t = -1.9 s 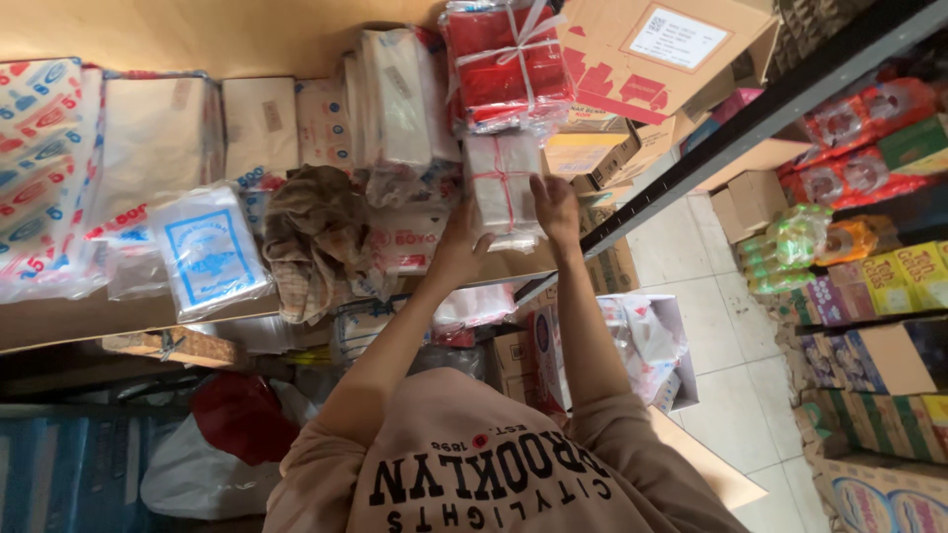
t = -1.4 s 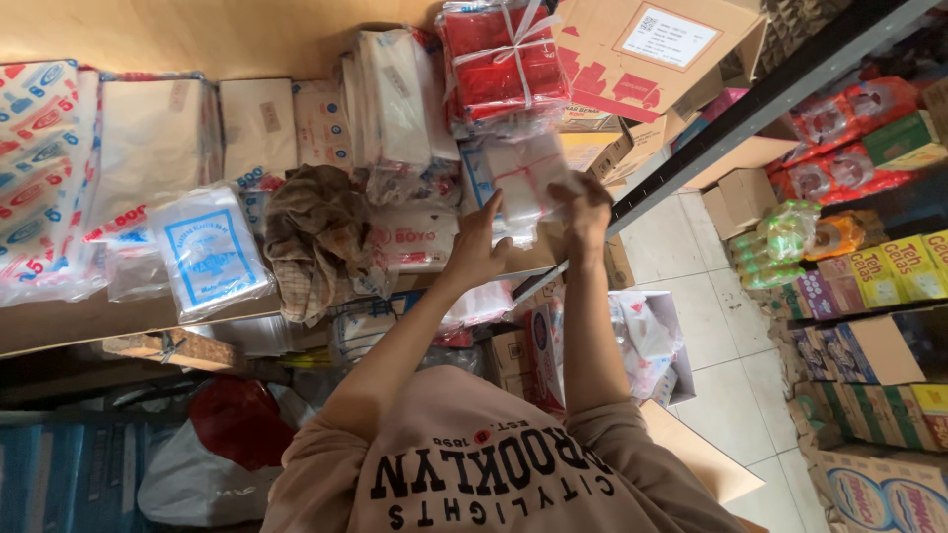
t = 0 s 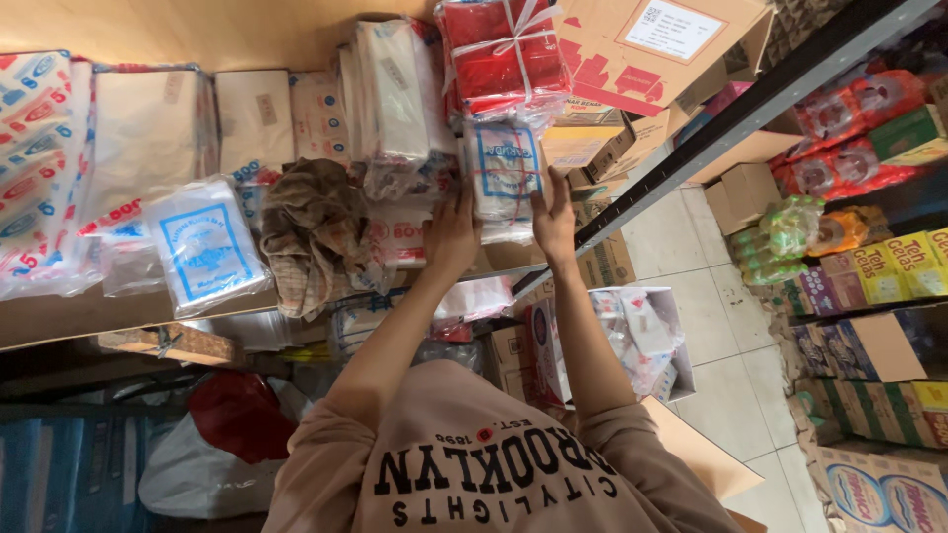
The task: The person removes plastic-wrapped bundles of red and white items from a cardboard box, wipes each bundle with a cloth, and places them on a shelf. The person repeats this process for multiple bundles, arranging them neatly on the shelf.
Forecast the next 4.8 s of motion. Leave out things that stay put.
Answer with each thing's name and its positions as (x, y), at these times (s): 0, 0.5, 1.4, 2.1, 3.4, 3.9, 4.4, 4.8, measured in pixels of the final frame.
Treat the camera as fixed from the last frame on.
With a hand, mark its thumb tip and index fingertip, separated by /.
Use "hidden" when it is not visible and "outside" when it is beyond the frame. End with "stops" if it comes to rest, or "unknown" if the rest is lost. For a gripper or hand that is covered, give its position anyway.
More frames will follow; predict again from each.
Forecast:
blue-label bag bundle tied with red string: (504, 175) (505, 175) (505, 175) (505, 175) (505, 175) (508, 188) (511, 201) (521, 205)
flat clear bag pack with blue label: (204, 249) (204, 249) (224, 248) (316, 249) (181, 236) (515, 167) (521, 174) (534, 187)
brown checked cloth: (315, 234) (315, 234) (307, 219) (333, 149) (317, 242) (289, 260) stops
left hand: (480, 222)/(466, 180) (429, 223)/(418, 202) (229, 247)/(201, 244) (281, 248)/(285, 220) (187, 258)/(161, 254) (442, 182)/(437, 174) (483, 181)/(455, 179) (510, 193)/(481, 175)
right hand: (534, 189)/(553, 163) (445, 216)/(443, 195) (321, 250)/(310, 188) (341, 159)/(342, 135) (330, 210)/(330, 168) (523, 189)/(527, 172) (532, 185)/(528, 176) (523, 219)/(522, 213)

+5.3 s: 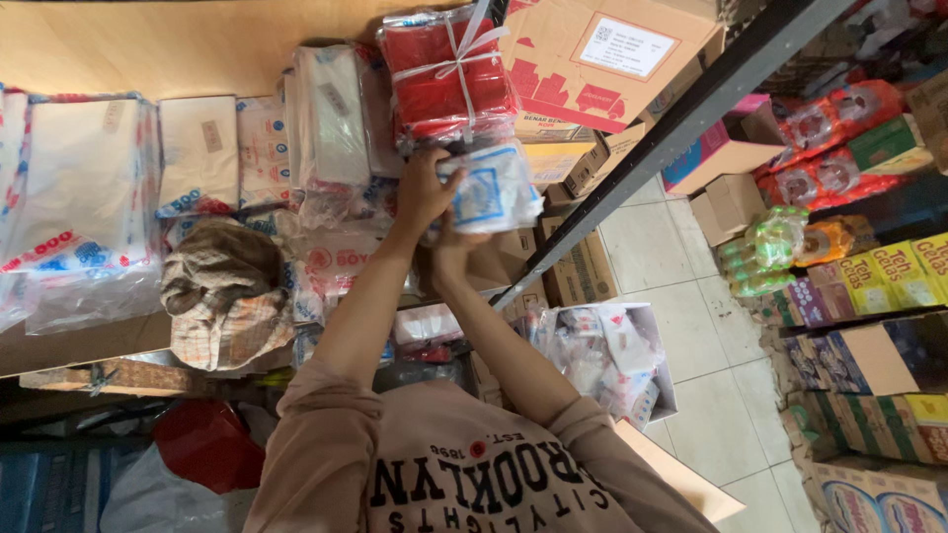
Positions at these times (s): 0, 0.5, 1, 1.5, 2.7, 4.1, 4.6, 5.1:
blue-label bag bundle tied with red string: (489, 204) (472, 204) (472, 193) (477, 191) (428, 219) hidden hidden hidden
flat clear bag pack with blue label: (486, 188) (465, 185) (462, 174) (468, 167) (423, 190) hidden hidden hidden
brown checked cloth: (227, 293) (227, 293) (227, 293) (227, 293) (216, 276) (337, 415) (361, 324) (361, 324)
left hand: (464, 173)/(449, 157) (444, 187)/(404, 175) (470, 202)/(423, 155) (483, 203)/(457, 157) (180, 336)/(153, 314) (320, 365)/(317, 354) (371, 383)/(381, 358) (462, 441)/(472, 426)
right hand: (449, 210)/(470, 211) (479, 220)/(490, 216) (492, 195)/(506, 207) (505, 195)/(550, 186) (224, 344)/(194, 266) (324, 390)/(320, 368) (382, 340)/(407, 332) (485, 421)/(494, 415)

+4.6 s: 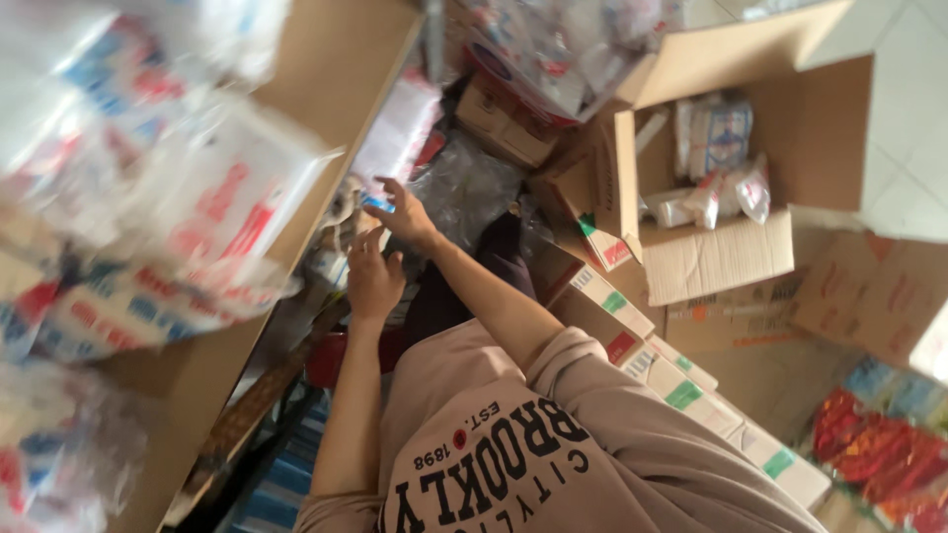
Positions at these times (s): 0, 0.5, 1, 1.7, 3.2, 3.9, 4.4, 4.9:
long white plastic-wrapped packs: hidden hidden (705, 134) (639, 164) (680, 141) (700, 129) (705, 125) (708, 122)
open cardboard box: (711, 170) (711, 170) (707, 189) (723, 166) stops
left hand: (398, 255)/(382, 227) (522, 218)/(520, 195) (686, 171)/(696, 156) (633, 148)/(604, 136) (666, 133)/(647, 137) (677, 140)/(658, 125) stops
right hand: (365, 207)/(378, 172) (528, 181)/(531, 166) (655, 195)/(664, 189) (611, 197)/(618, 183) (647, 167)/(667, 162) (686, 158)/(679, 152) (702, 165)/(690, 154) unknown

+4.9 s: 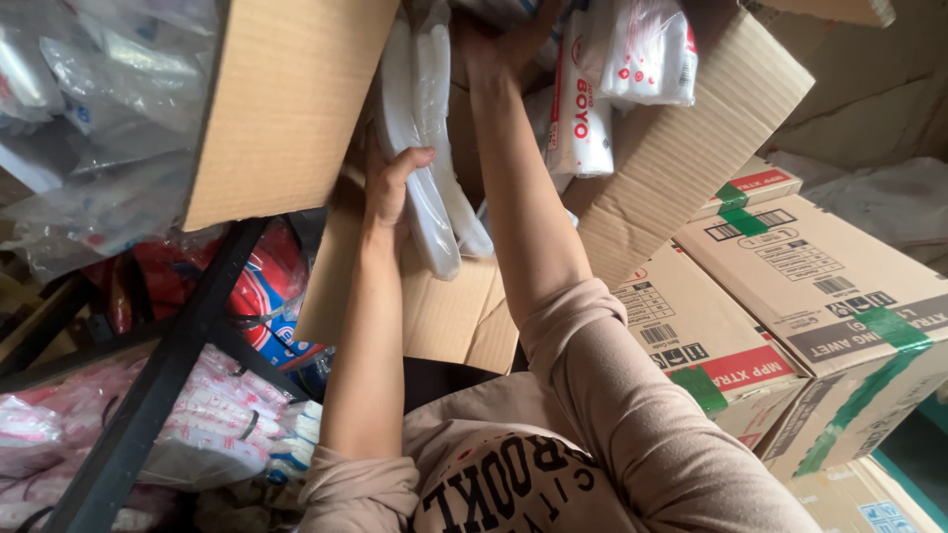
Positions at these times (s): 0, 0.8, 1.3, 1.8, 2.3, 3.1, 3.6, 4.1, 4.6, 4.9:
long white plastic-wrapped packs: (424, 148) (272, 463) outside outside outside outside outside outside outside outside
second blue-label bag bundle tied with red string: hidden (536, 70) (476, 370) outside outside outside outside outside outside outside
left hand: (424, 157)/(402, 107) (360, 412)/(216, 312) outside outside outside outside outside outside outside outside

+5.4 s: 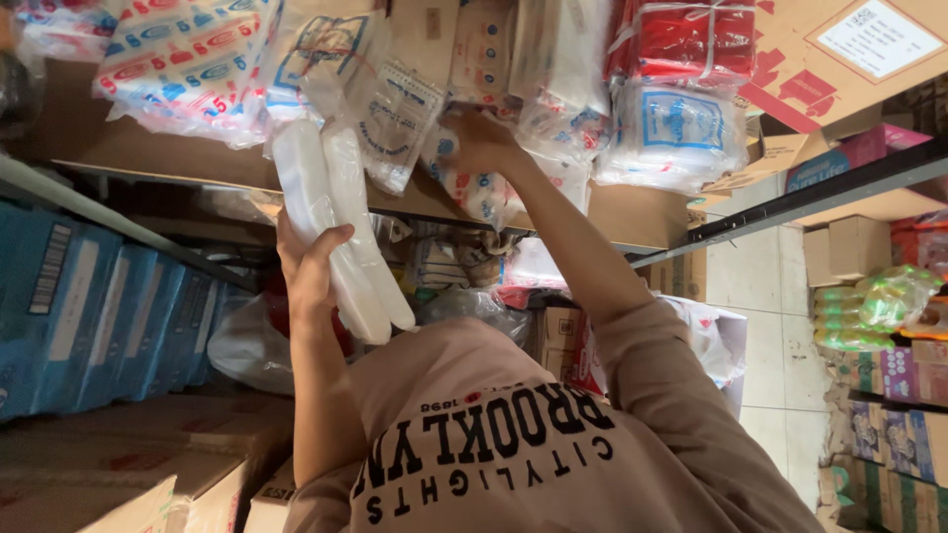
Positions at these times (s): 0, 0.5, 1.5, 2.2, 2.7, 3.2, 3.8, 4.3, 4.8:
brown checked cloth: (481, 259) (481, 259) (483, 265) (481, 294) (600, 290) (517, 171) (615, 162) (551, 179) (557, 175)
long white plastic-wrapped packs: (335, 219) (360, 209) (386, 248) (609, 168) (583, 177) (607, 177) (536, 174) (504, 173) (506, 175)
bag pack with red and blue 500 print: (471, 178) (481, 130) stops
left hand: (346, 230)/(311, 190) (356, 214)/(331, 180) (389, 246)/(361, 215) (557, 203)/(583, 138) (527, 200)/(545, 141) (503, 184)/(496, 138) (506, 197)/(495, 149) (503, 195)/(470, 119) (502, 199)/(454, 120)
right hand: (441, 165)/(444, 117) (486, 226)/(479, 209) (474, 279)/(478, 233) (509, 301)/(506, 279) (636, 332)/(649, 294) (477, 205)/(493, 168) (598, 197)/(626, 167) (503, 204)/(518, 177) (530, 196)/(543, 174)

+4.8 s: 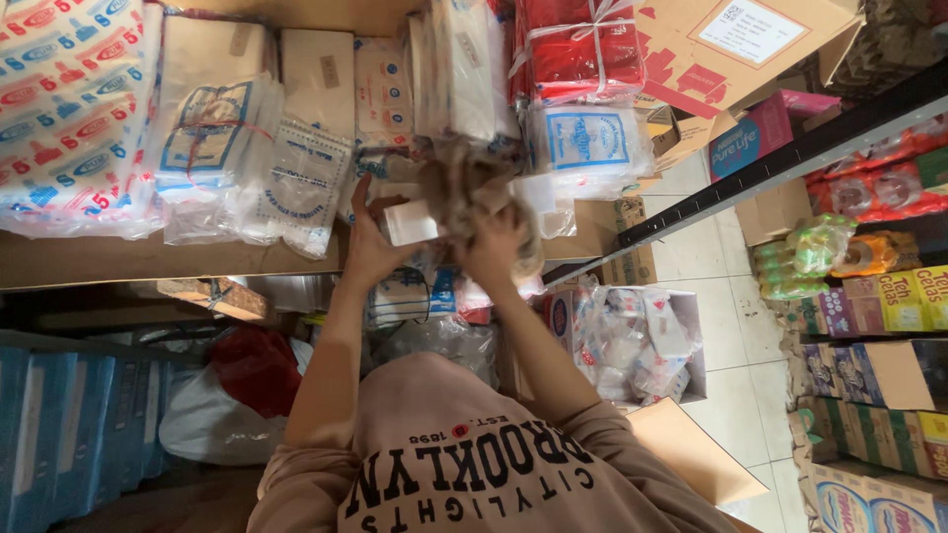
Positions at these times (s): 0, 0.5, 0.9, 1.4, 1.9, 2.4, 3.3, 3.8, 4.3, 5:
brown checked cloth: (481, 204) (538, 192) (434, 220) (504, 181) (534, 190) (427, 217) (538, 172) (581, 208) (535, 180) (511, 170)
long white plastic-wrapped packs: (427, 219) (449, 214) (501, 203) (438, 217) (450, 213) (498, 199) (450, 214) (469, 215) (448, 211) (453, 212)
left hand: (428, 243)/(363, 174) (427, 246)/(368, 173) (412, 229)/(383, 173) (426, 246)/(364, 172) (427, 246)/(367, 172) (408, 226)/(375, 177) (417, 246)/(382, 186) (418, 234)/(407, 208) (389, 197)/(400, 217) (386, 195)/(400, 213)
right hand: (458, 232)/(467, 208) (509, 219)/(524, 187) (397, 251)/(402, 219) (488, 218)/(502, 190) (501, 217)/(518, 192) (393, 249)/(390, 216) (519, 202)/(543, 171) (592, 210)/(603, 195) (516, 213)/(520, 205) (497, 212)/(516, 193)

